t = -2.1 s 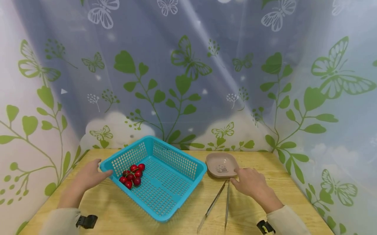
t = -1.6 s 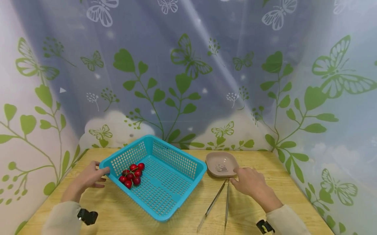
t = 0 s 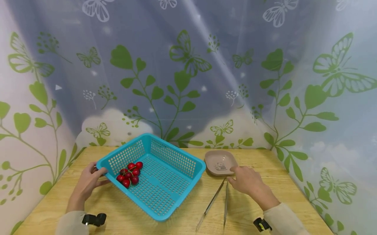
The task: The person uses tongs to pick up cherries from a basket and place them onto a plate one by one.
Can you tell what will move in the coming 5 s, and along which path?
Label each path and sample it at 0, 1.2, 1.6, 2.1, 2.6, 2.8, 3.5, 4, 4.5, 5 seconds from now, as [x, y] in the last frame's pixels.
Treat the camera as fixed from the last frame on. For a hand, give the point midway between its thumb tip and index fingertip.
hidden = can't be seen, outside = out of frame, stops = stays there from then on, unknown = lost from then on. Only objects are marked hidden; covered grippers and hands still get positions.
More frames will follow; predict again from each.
metal tongs: [217, 203] [217, 203] [217, 204] [215, 206] [207, 205] [206, 205] [218, 191] [214, 164] [203, 156] [195, 144]
right hand: [227, 172] [221, 185] [218, 195] [217, 197] [213, 197] [212, 198] [222, 183] [217, 161] [209, 153] [202, 143]

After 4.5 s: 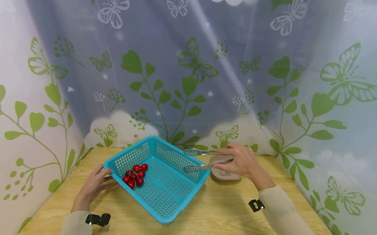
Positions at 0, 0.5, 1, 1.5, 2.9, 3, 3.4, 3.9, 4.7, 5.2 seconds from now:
metal tongs: [208, 160] [200, 147] [197, 151] [185, 148] [164, 157] [160, 159] [153, 167] [151, 170] [151, 172] [154, 167]
right hand: [214, 157] [207, 147] [201, 149] [192, 147] [171, 152] [169, 153] [162, 160] [160, 164] [161, 165] [163, 160]

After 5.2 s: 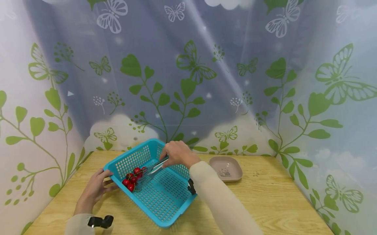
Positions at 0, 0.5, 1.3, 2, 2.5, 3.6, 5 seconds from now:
metal tongs: [154, 169] [165, 158] [190, 156] [204, 156] [218, 156] [235, 160] [234, 157]
red cherry: [139, 181] [145, 164] [169, 159] [182, 158] [196, 157] [215, 160] [220, 167]
right hand: [163, 162] [175, 154] [198, 153] [211, 153] [224, 153] [238, 159] [237, 155]

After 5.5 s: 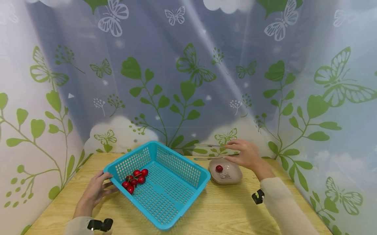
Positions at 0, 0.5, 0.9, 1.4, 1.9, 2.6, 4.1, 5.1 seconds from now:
metal tongs: [216, 151] [201, 150] [192, 150] [176, 153] [163, 156] [154, 160] [157, 166] [157, 170]
right hand: [223, 151] [210, 149] [200, 147] [184, 150] [172, 153] [163, 156] [165, 163] [165, 166]

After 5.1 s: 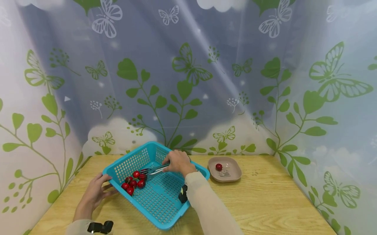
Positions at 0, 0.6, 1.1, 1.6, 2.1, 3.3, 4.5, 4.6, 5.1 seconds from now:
metal tongs: [156, 170] [156, 171] [155, 169] [154, 160] [165, 155] [217, 150] [239, 162] [240, 162] [241, 165]
red cherry: [143, 176] [143, 177] [142, 175] [139, 164] [149, 157] [199, 150] [225, 160] [226, 161] [227, 163]
right hand: [164, 166] [164, 166] [163, 165] [163, 156] [174, 151] [222, 148] [243, 160] [244, 160] [244, 163]

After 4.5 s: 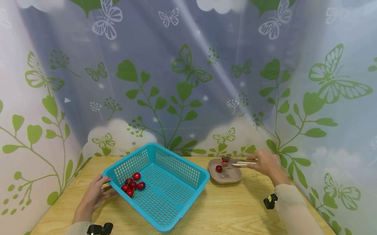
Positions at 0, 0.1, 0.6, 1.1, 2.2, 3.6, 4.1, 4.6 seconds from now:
metal tongs: [239, 163] [240, 163] [241, 166] [241, 167] [228, 155] [194, 156] [179, 160] [169, 161]
right hand: [243, 161] [244, 162] [244, 164] [245, 165] [232, 154] [200, 152] [186, 154] [178, 157]

